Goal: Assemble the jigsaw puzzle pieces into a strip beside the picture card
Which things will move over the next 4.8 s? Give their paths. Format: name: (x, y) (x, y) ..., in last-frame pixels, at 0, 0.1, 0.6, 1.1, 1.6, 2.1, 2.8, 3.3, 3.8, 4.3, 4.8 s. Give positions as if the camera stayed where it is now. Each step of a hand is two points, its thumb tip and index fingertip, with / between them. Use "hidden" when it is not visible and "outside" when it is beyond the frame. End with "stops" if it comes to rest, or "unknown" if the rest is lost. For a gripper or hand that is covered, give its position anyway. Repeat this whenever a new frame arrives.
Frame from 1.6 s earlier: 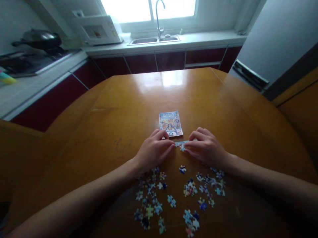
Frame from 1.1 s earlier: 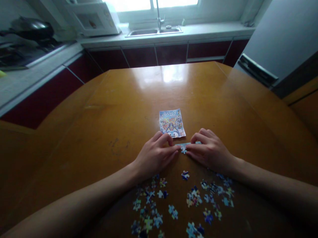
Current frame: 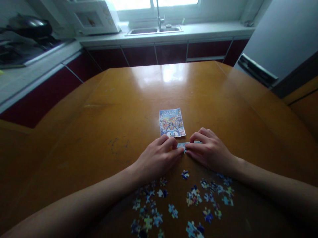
left hand: (180, 155)/(184, 152) (180, 155)/(183, 152) (178, 153)/(184, 151) (172, 145)/(174, 146) (168, 147)/(171, 148) (170, 150)/(174, 147) (171, 153)/(175, 151) (170, 151)/(174, 150) (155, 132)/(163, 133) (153, 165)/(158, 156) (147, 165)/(152, 162)
right hand: (188, 150)/(187, 150) (188, 150)/(187, 150) (188, 150)/(187, 151) (188, 150)/(187, 148) (202, 136)/(199, 135) (202, 143)/(199, 143) (204, 143)/(201, 145) (203, 144)/(202, 145) (210, 127)/(209, 131) (225, 143)/(220, 144) (221, 141)/(217, 141)

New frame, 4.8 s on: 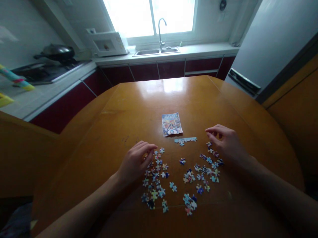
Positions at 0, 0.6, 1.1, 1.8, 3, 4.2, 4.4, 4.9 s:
right hand: (208, 134)/(205, 134) (205, 140)/(203, 140) (205, 141)/(203, 141) (206, 141)/(204, 141) (206, 141)/(204, 141) (205, 143)/(202, 144) stops

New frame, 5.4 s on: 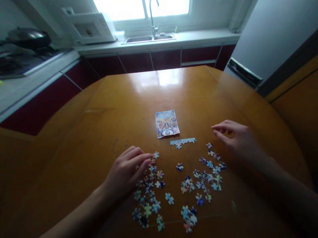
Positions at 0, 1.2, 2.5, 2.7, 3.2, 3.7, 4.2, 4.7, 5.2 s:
light turquoise puzzle piece: (185, 212) (185, 212) (185, 212) (185, 212) (185, 212) (185, 212) (185, 212) (186, 217) (175, 219)
left hand: (148, 161)/(154, 158) (147, 157)/(150, 157) (148, 158)/(151, 156) (148, 158)/(151, 157) (148, 158)/(150, 156) (147, 158)/(151, 159) (149, 168)/(155, 168) (147, 164)/(152, 166) (149, 166)/(155, 167)
right hand: (214, 132)/(212, 131) (214, 163)/(216, 167) (222, 169)/(220, 172) (220, 150)/(218, 152) (218, 176)/(218, 181) (211, 169)/(209, 170) (191, 210)/(192, 210) (189, 215)/(193, 220) (187, 207)/(186, 210)

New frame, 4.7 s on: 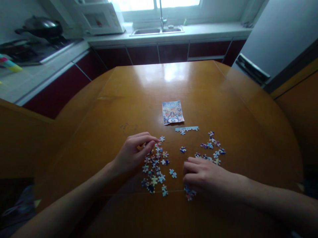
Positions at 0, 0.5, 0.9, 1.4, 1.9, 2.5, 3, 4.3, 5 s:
light turquoise puzzle piece: (186, 187) (177, 187) (176, 187) (175, 184) (183, 183) stops
left hand: (155, 142)/(159, 144) (156, 144)/(161, 145) (157, 145)/(161, 146) (156, 145)/(160, 147) (156, 144)/(161, 146) (149, 138)/(151, 138) (149, 143)/(148, 145) (152, 142)/(152, 142) (162, 143)/(159, 139)
right hand: (188, 186)/(192, 190) (188, 179)/(186, 182) (180, 190)/(181, 187) (179, 186)/(184, 186) (185, 176)/(190, 179) (220, 117)/(219, 121) (219, 116)/(219, 120) (218, 117)/(218, 120) (212, 123)/(212, 128)

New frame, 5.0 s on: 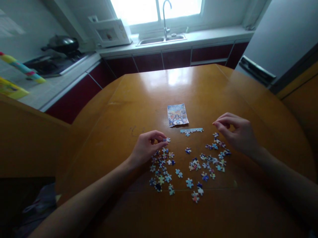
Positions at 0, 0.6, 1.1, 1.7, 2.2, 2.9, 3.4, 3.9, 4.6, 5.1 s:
whitish blue puzzle piece: (164, 141) (180, 143) (180, 143) (181, 144) (158, 137) (157, 141) stops
left hand: (168, 143)/(165, 140) (180, 148)/(176, 141) (178, 145)/(178, 143) (177, 144)/(178, 145) (157, 139)/(156, 139) (155, 135)/(155, 136) stops
right hand: (216, 124)/(216, 129) (212, 129)/(211, 133) (212, 131)/(211, 134) (213, 130)/(212, 134) (214, 127)/(214, 130) (221, 123)/(219, 124) (218, 135)/(216, 136) (216, 136)/(213, 137) (214, 135)/(215, 136) (215, 134)/(215, 135)

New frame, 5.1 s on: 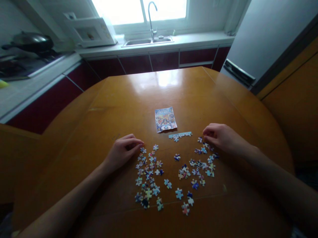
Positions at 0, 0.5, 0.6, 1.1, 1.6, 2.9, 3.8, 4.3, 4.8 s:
sky blue puzzle piece: (204, 150) (204, 150) (204, 150) (204, 150) (203, 148) (186, 146) (185, 145) (184, 145) (180, 137)
left hand: (143, 145)/(143, 146) (142, 145)/(143, 146) (142, 145)/(143, 146) (143, 145)/(143, 146) (143, 145)/(144, 146) (141, 146)/(143, 147) (153, 139)/(154, 140) (169, 134)/(171, 136) (170, 135)/(172, 138)
right hand: (204, 137)/(204, 139) (207, 137)/(208, 140) (208, 139)/(209, 141) (208, 150)/(204, 151) (208, 152)/(208, 154) (188, 142)/(186, 144) (185, 147)/(190, 147) (186, 147)/(187, 148) (182, 138)/(183, 140)

